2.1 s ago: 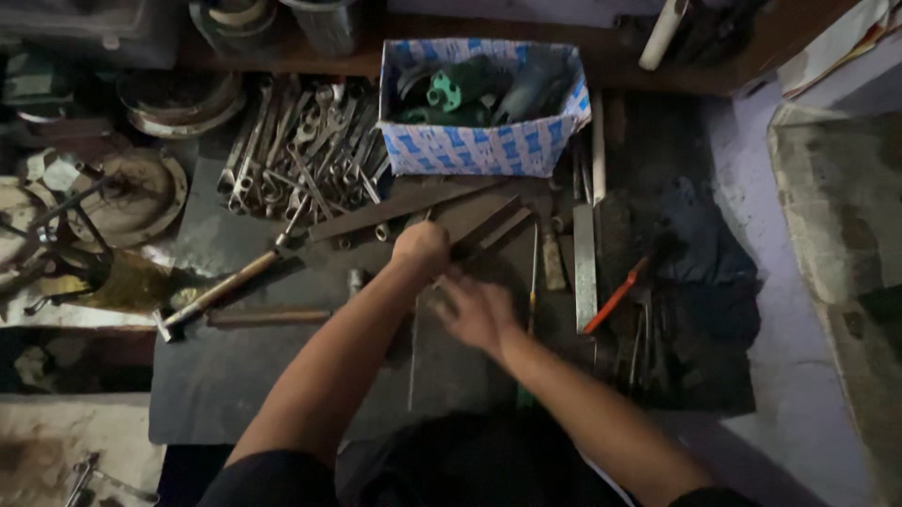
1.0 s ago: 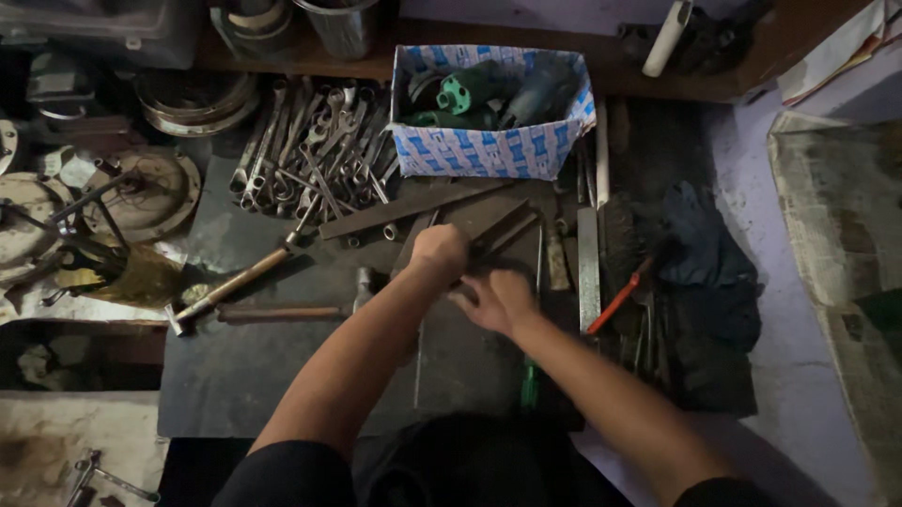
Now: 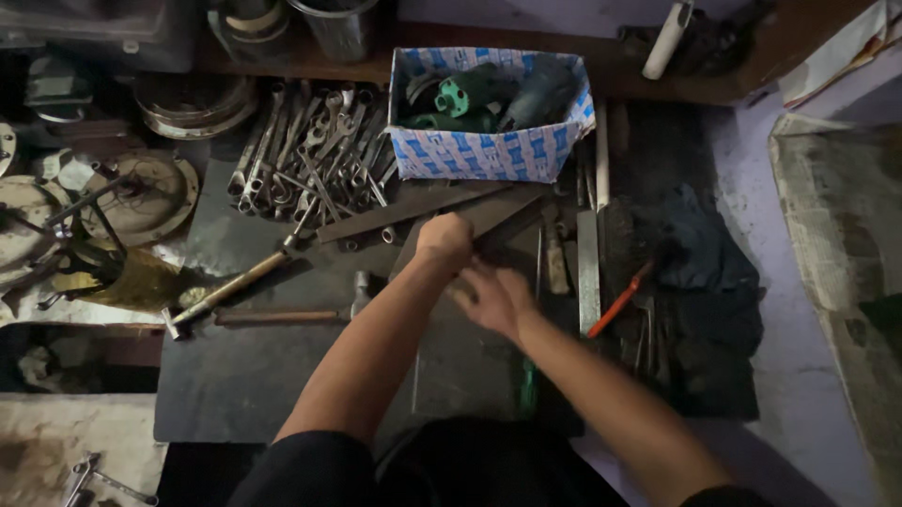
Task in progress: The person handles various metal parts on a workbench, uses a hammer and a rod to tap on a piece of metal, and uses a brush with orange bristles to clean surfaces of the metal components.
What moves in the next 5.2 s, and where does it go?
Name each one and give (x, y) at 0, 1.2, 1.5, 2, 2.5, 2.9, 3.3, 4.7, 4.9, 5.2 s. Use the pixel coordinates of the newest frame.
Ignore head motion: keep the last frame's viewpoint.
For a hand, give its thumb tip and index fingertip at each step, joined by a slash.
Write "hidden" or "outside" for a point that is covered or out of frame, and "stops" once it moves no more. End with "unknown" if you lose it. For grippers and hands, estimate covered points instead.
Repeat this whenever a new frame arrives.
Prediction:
left hand: (462, 257)/(461, 251) (458, 263)/(459, 251) (460, 271)/(457, 251) (461, 245)/(463, 243) (448, 274)/(452, 254) (454, 265)/(455, 249) (455, 264)/(457, 247) (453, 270)/(450, 253) (455, 254)/(455, 246) (452, 252)/(451, 248)
right hand: (456, 290)/(463, 258) (475, 279)/(480, 256) (463, 287)/(475, 276) (454, 301)/(464, 283) (463, 290)/(468, 266) (502, 251)/(508, 235) (522, 234)/(525, 228) (521, 240)/(519, 229) (484, 276)/(479, 268) (503, 259)/(499, 256)

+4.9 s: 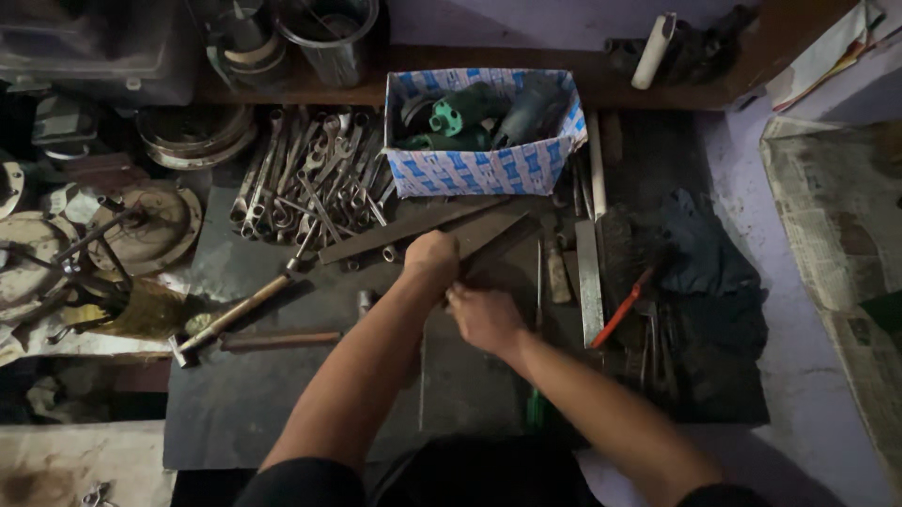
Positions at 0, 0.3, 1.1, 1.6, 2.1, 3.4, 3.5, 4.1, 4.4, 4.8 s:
left hand: (450, 266)/(449, 259) (447, 264)/(446, 261) (448, 288)/(444, 265) (452, 267)/(450, 257) (448, 262)/(448, 257) (452, 282)/(447, 265) (450, 285)/(446, 269) (486, 253)/(477, 247) (478, 248)/(477, 237) (457, 274)/(457, 276)
right hand: (479, 286)/(475, 279) (498, 269)/(494, 265) (485, 262)/(498, 268) (464, 302)/(470, 281) (448, 320)/(449, 281) (495, 264)/(511, 254) (487, 273)/(499, 264) (491, 242)/(497, 213) (517, 244)/(528, 219) (581, 248)/(593, 238)

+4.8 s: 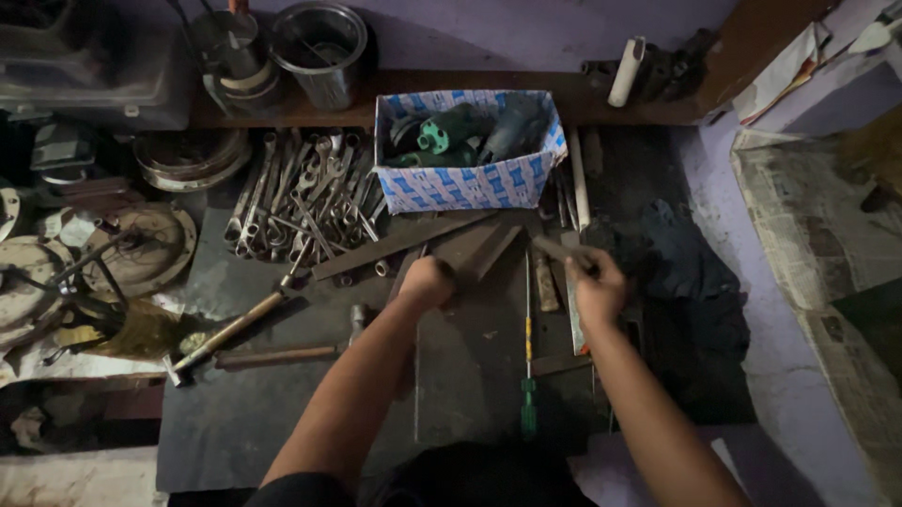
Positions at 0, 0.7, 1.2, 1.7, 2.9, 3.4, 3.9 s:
rectangular metal bar: (485, 263) (472, 283) (485, 273) (491, 270) (495, 265) stops
left hand: (448, 288)/(448, 290) (456, 270)/(451, 268) (443, 316)/(455, 294) (457, 303)/(469, 281) (471, 371)/(470, 302) (459, 368)/(471, 297) (469, 329)/(473, 269)
right hand: (567, 260)/(578, 250) (483, 292)/(487, 267) (493, 282)/(515, 239) stops

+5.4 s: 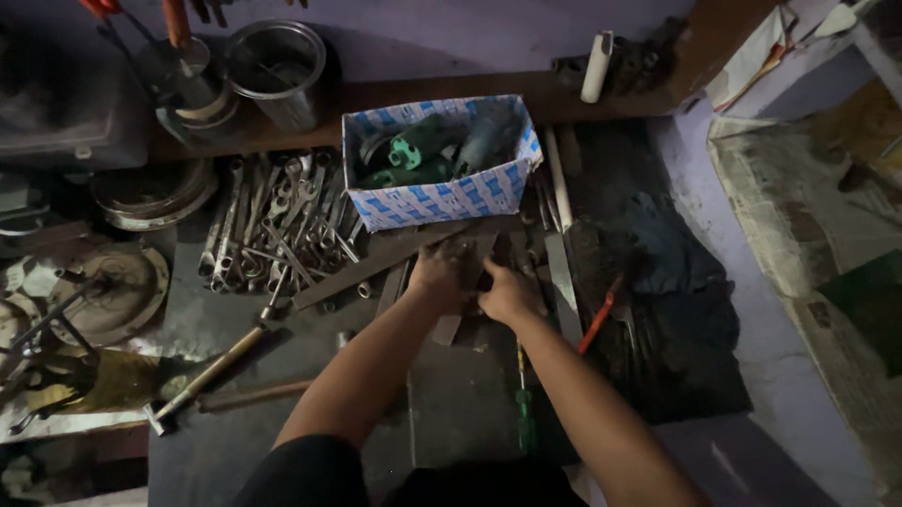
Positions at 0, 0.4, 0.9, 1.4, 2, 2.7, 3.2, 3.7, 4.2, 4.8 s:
long flat metal file: (378, 262) (378, 262) (378, 262) (378, 262) (394, 268) (383, 289) (375, 289) stops
rectangular metal bar: (464, 293) (465, 300) (468, 305) (480, 286) (559, 285) (491, 222) (447, 259) (460, 263) (468, 268) (548, 271)
flat tapered metal blade: (450, 253) (442, 272) (447, 275) (447, 282) hidden hidden hidden hidden hidden hidden
left hand: (475, 315)/(468, 260) (445, 325)/(453, 315) (436, 326)/(433, 316) (430, 351)/(432, 342) (363, 292)/(357, 291) (433, 349)/(424, 308) (450, 353)/(412, 300) (430, 348)/(409, 302) (417, 343)/(407, 302) (419, 334)/(416, 323)
right hand: (484, 298)/(486, 257) (476, 299)/(483, 257) (454, 356)/(436, 305) (471, 301)/(484, 288) (558, 262)/(552, 262) (465, 227)/(485, 210) (427, 277)/(438, 261) (438, 261)/(446, 257) (444, 277)/(452, 272) (565, 249)/(555, 244)

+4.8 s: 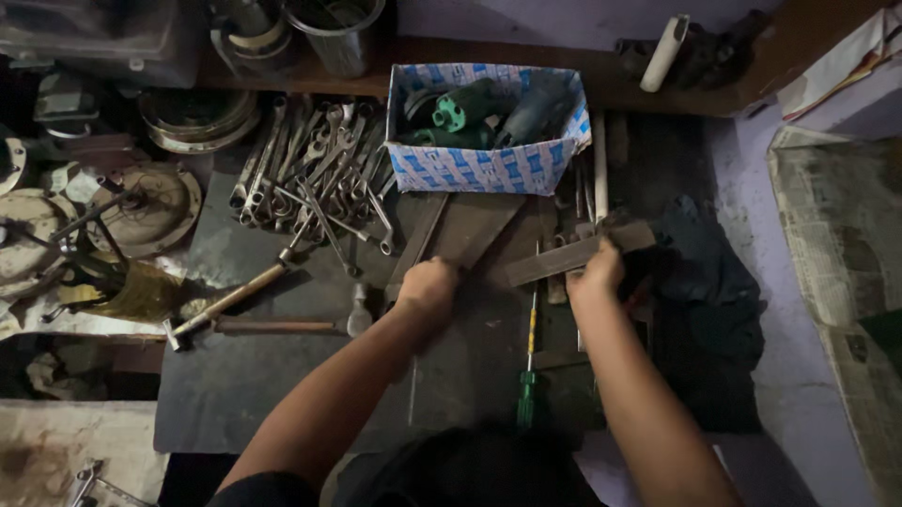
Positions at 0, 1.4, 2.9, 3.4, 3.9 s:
rectangular metal bar: (581, 253) (510, 247) (491, 242) (490, 252) (493, 252)
left hand: (444, 293)/(442, 283) (480, 261)/(479, 248) (474, 283)/(474, 257) (484, 261)/(474, 255) (476, 265)/(468, 255)
right hand: (603, 234)/(593, 227) (503, 278)/(509, 259) (513, 296)/(517, 271) (514, 302)/(526, 280) (556, 293)/(565, 273)

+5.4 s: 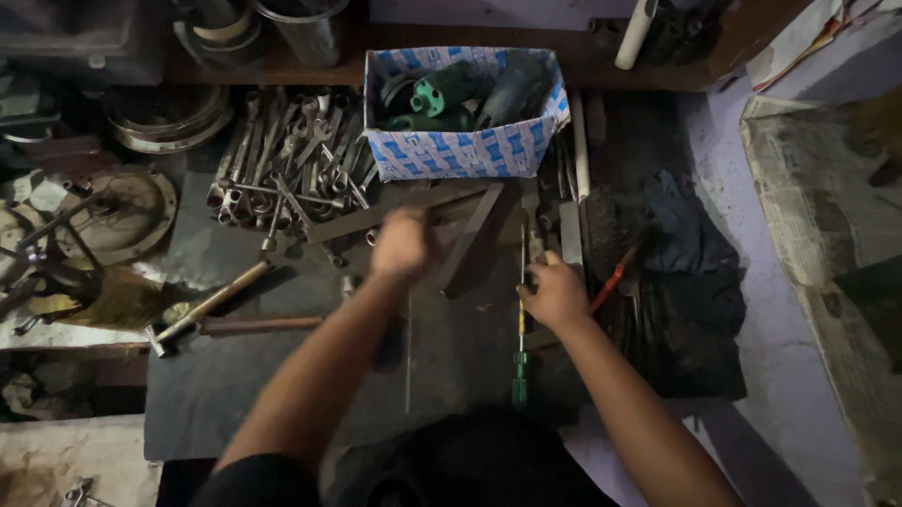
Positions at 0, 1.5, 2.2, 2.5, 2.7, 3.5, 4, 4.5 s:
small hammer with light wooden handle: (211, 300) (345, 180) (557, 273) (527, 273) (512, 272) (516, 275) (497, 278) (507, 273)
left hand: (431, 237)/(427, 227) (439, 219)/(430, 219) (458, 252)/(454, 249) (463, 250)/(455, 240) (465, 248)/(455, 239) (463, 244)/(456, 241) (457, 245)/(449, 242) (420, 221)/(399, 203)
right hand: (519, 290)/(527, 269) (484, 257)/(458, 264) (542, 285)/(550, 254) (517, 290)/(524, 257) (502, 287)/(512, 256) (507, 287)/(521, 253) (487, 292)/(492, 249) (499, 286)/(508, 257)

